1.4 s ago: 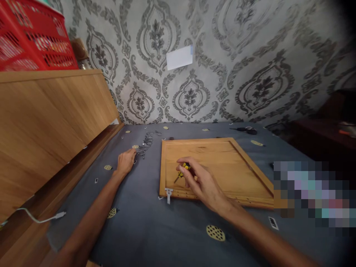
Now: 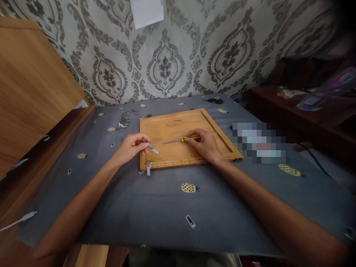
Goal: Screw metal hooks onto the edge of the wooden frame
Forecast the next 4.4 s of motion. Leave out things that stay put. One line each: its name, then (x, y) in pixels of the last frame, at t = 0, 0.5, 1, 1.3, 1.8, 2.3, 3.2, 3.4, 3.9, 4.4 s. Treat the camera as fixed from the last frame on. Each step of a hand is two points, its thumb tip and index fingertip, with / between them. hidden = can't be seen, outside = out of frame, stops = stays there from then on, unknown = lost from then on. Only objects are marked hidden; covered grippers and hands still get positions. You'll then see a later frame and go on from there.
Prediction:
silver metal hook: (154, 149) (162, 155) (161, 166) stops
left hand: (149, 144)/(149, 144) (161, 150)/(161, 149) (154, 149)/(154, 150) (159, 182)/(157, 161) (160, 180)/(158, 161) (163, 178)/(158, 163) (161, 176)/(159, 165) (161, 177)/(158, 165) (162, 176)/(160, 165) (161, 174)/(161, 162)
right hand: (184, 134)/(187, 136) (166, 161)/(165, 166) (158, 172)/(164, 179) (157, 172)/(161, 179) (156, 172)/(159, 179) (158, 172)/(161, 180) (168, 167)/(161, 167) (169, 168)/(160, 165) stops

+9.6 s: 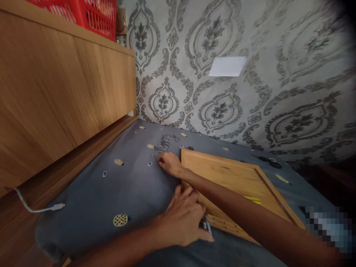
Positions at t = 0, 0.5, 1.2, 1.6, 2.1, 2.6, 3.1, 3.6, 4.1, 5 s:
small screw: hidden hidden hidden (213, 205) (209, 212) (208, 213) (207, 214) (206, 214) (206, 214) (210, 215)
left hand: (217, 244)/(200, 219) (213, 246)/(200, 220) (208, 239)/(202, 221) (210, 238)/(205, 222) (209, 238)/(206, 222) (209, 237)/(206, 221) (210, 239)/(203, 222) stops
right hand: (156, 163)/(157, 159) (177, 162)/(176, 161) (214, 207)/(210, 215) (217, 206)/(212, 209) (212, 211)/(209, 214) (210, 212)/(205, 211) (209, 213)/(205, 214) (210, 214)/(206, 217) (210, 214)/(206, 216) (215, 219)/(210, 213)

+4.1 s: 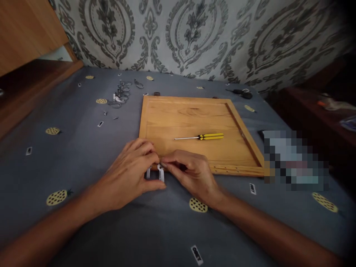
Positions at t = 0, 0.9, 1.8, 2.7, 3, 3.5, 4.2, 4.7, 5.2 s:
right hand: (163, 161)/(160, 165) (168, 165)/(162, 161) (167, 169)/(163, 169) (164, 165)/(159, 167) (164, 165)/(160, 170) (167, 168)/(163, 168) (167, 171)/(164, 172) stops

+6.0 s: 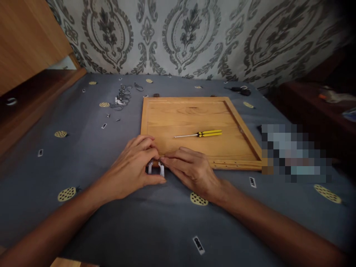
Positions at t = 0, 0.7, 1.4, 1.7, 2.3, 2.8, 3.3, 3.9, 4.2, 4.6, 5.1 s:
yellow and black screwdriver: (200, 134) (200, 134) (201, 133) (201, 130) (210, 126) (212, 121) (205, 127) (198, 131) (189, 138) (184, 139) (181, 142)
left hand: (165, 180)/(156, 166) (162, 175)/(158, 164) (163, 174)/(157, 164) (163, 176)/(157, 163) (159, 176)/(157, 165) (164, 177)/(159, 165) stops
right hand: (166, 163)/(160, 164) (196, 137)/(195, 142) (206, 137)/(208, 134) (206, 135)/(205, 130) (217, 123)/(212, 124) (212, 108)/(206, 114) (209, 119)/(205, 122) (207, 106)/(200, 120) (194, 119)/(191, 129) (187, 123)/(185, 132) (171, 137)/(177, 142)

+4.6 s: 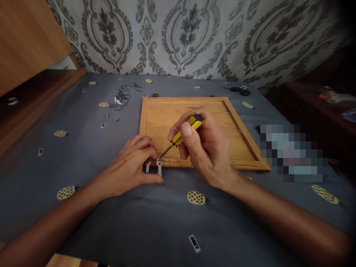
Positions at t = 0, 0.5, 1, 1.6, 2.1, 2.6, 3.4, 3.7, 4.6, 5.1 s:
yellow and black screwdriver: (179, 139) (175, 141) (173, 142) (170, 142) (166, 139) (160, 139) (165, 139) (164, 138) (169, 139) (172, 138)
right hand: (181, 122)/(180, 131) (166, 136)/(172, 141) (163, 136)/(172, 143) (164, 137)/(169, 143) (155, 140)/(174, 137) (149, 134)/(153, 127) (148, 139)/(166, 131) (158, 129)/(149, 119) (154, 136)/(159, 122) (151, 142)/(171, 125)

